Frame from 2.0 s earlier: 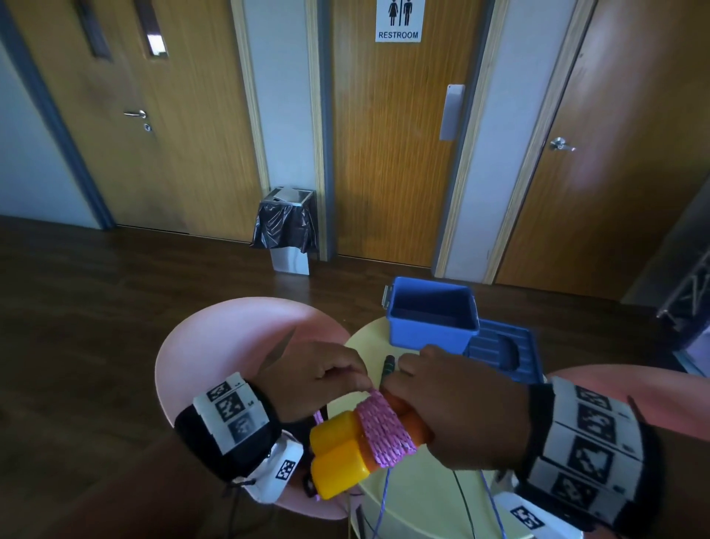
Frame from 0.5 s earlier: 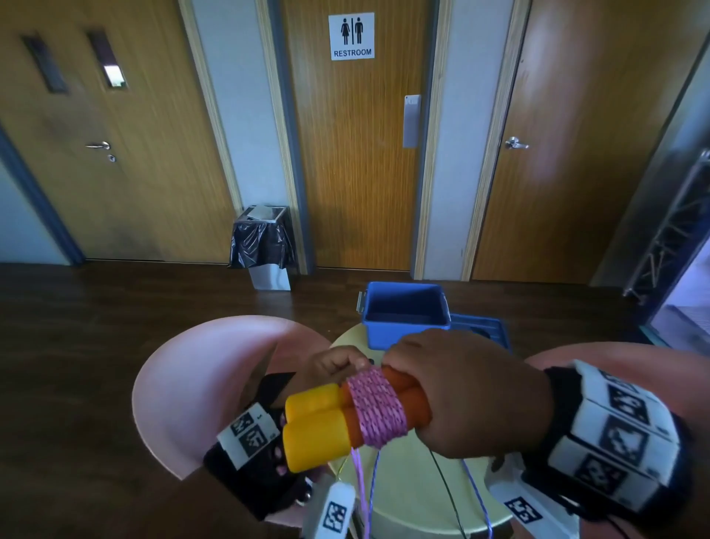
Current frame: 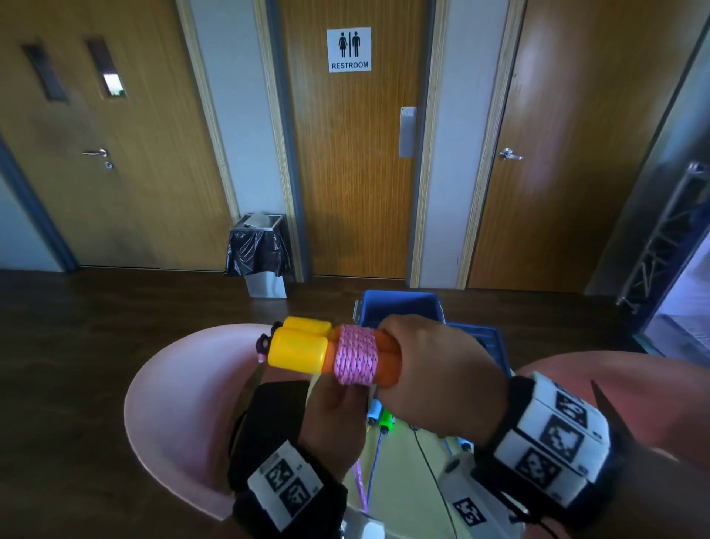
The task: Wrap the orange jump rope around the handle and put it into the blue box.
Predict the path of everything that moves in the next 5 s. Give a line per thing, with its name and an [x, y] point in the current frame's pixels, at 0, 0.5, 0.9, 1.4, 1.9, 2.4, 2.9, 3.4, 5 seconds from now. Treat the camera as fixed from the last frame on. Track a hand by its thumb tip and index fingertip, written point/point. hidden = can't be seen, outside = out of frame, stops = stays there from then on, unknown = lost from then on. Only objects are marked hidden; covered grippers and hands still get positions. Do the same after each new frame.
orange-handled jump rope with pink cord: [353, 355] [394, 329] [457, 336] [525, 441] [569, 423] [574, 424] [581, 388] [559, 364] [628, 406]
left hand: [357, 368]/[368, 372] [403, 358]/[416, 366] [490, 386]/[486, 408] [533, 412]/[513, 411] [571, 388]/[542, 398] [554, 379]/[552, 398] [546, 334]/[522, 350] [562, 367]/[538, 355] [568, 359]/[581, 364]
right hand: [366, 374]/[368, 342] [405, 346]/[421, 323] [476, 344]/[474, 328] [550, 426]/[543, 419] [588, 420]/[554, 377] [573, 373]/[568, 384] [592, 327]/[584, 352] [604, 308]/[586, 339] [646, 353]/[622, 359]

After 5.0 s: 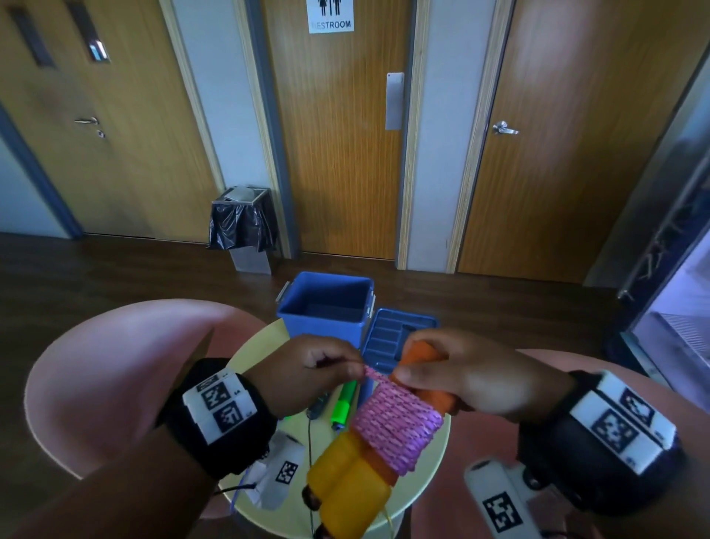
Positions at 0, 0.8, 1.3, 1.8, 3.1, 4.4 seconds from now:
orange-handled jump rope with pink cord: [390, 431] [351, 348] [347, 333] [368, 367] [395, 358] [392, 378]
left hand: [366, 369]/[371, 377] [377, 372]/[374, 366] [375, 366]/[386, 398] [372, 388]/[361, 401] [367, 335]/[358, 354] [357, 359]/[338, 392]
right hand: [393, 374]/[404, 376] [395, 310]/[381, 335] [394, 298]/[397, 322] [361, 353]/[383, 347] [379, 357]/[382, 333] [380, 382]/[367, 357]

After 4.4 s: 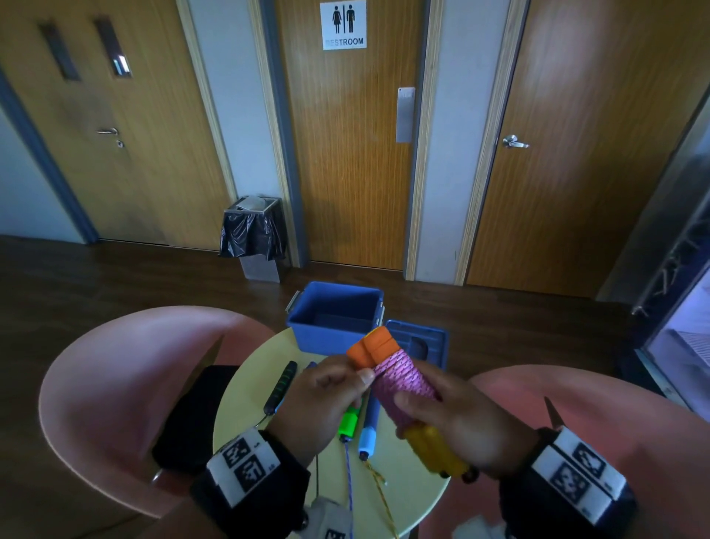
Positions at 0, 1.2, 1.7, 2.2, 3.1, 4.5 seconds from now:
orange-handled jump rope with pink cord: [405, 392] [380, 378] [303, 353] [246, 333] [233, 314] [220, 311]
left hand: [370, 372]/[351, 405] [357, 342]/[344, 376] [280, 314]/[288, 337] [246, 290]/[251, 307] [228, 270]/[239, 290] [209, 277]/[208, 280]
right hand: [393, 396]/[380, 370] [374, 315]/[361, 348] [306, 306]/[283, 324] [245, 288]/[244, 312] [230, 265]/[228, 289] [244, 265]/[241, 276]

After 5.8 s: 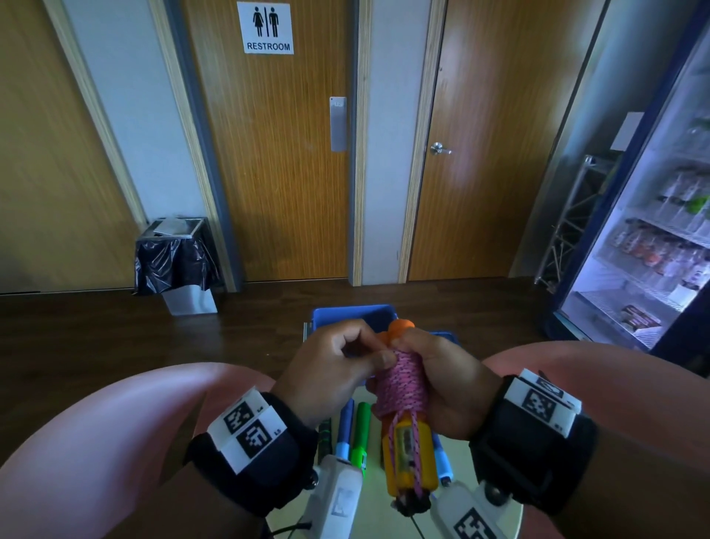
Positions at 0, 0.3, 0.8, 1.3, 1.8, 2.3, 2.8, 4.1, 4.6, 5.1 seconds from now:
orange-handled jump rope with pink cord: [402, 398] [396, 395] [396, 402] [408, 407] [402, 397] [385, 385] [418, 380] [576, 359] [568, 357] [571, 352]
left hand: [392, 356]/[389, 356] [383, 355]/[388, 348] [381, 361]/[381, 361] [408, 358]/[396, 356] [396, 346]/[388, 354] [377, 345]/[369, 355] [407, 340]/[394, 348] [561, 331]/[544, 341] [546, 337]/[541, 344] [562, 322]/[552, 335]
right hand: [383, 348]/[362, 353] [380, 341]/[358, 345] [381, 337]/[354, 345] [393, 337]/[364, 356] [392, 341]/[359, 357] [382, 372]/[376, 334] [412, 367]/[406, 342] [579, 357]/[550, 326] [566, 349]/[556, 322] [566, 324]/[556, 320]

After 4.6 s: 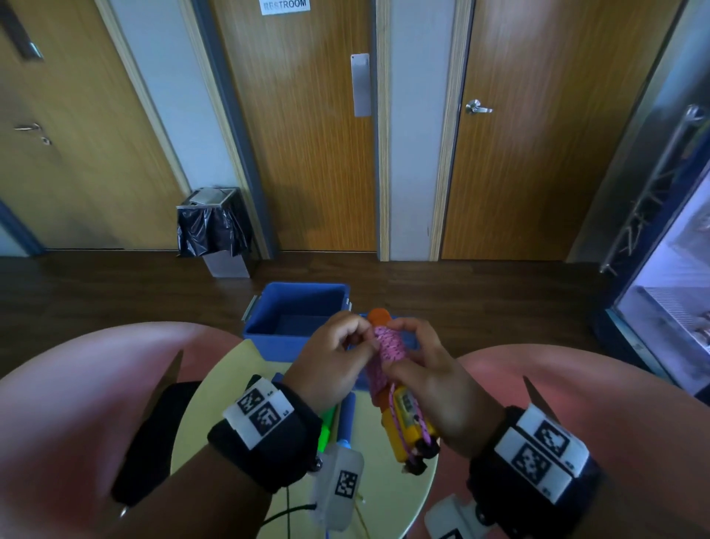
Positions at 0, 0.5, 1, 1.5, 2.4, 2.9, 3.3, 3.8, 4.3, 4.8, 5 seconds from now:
orange-handled jump rope with pink cord: [390, 370] [393, 366] [394, 356] [405, 357] [420, 365] [416, 402] [408, 397] [413, 391] [418, 389] [429, 393] [434, 405]
left hand: [377, 343]/[372, 351] [383, 328]/[378, 342] [384, 315]/[376, 332] [393, 326]/[385, 344] [394, 362]/[367, 389] [384, 363]/[384, 387] [396, 353]/[372, 354] [406, 343]/[398, 352] [414, 344]/[407, 346] [421, 341]/[421, 349] [430, 350]/[425, 357]
right hand: [382, 362]/[384, 327] [405, 331]/[387, 324] [376, 358]/[398, 303] [380, 359]/[406, 288] [398, 377]/[413, 315] [399, 421]/[382, 350] [398, 380]/[373, 348] [414, 328]/[383, 334] [412, 316]/[395, 315] [424, 327]/[409, 313] [415, 342]/[405, 328]

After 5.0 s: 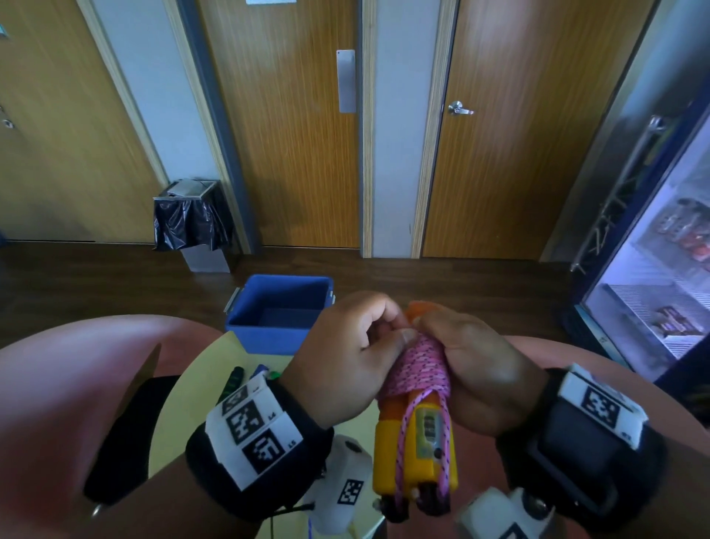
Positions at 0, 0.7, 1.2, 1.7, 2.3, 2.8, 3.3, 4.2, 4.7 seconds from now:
orange-handled jump rope with pink cord: [417, 381] [420, 384] [390, 378] [391, 366] [386, 355] [375, 360] [370, 375] [268, 352] [223, 323]
left hand: [413, 330]/[409, 336] [409, 329]/[402, 335] [385, 329]/[381, 344] [379, 316]/[380, 321] [377, 313]/[378, 329] [363, 329]/[357, 317] [355, 336]/[352, 350] [260, 305]/[264, 331] [225, 286]/[231, 311]
right hand: [400, 323]/[390, 310] [415, 327]/[392, 327] [382, 385]/[356, 353] [377, 383]/[386, 295] [364, 361]/[376, 280] [357, 373]/[360, 317] [353, 388]/[351, 327] [260, 357]/[271, 338] [217, 327]/[229, 335]

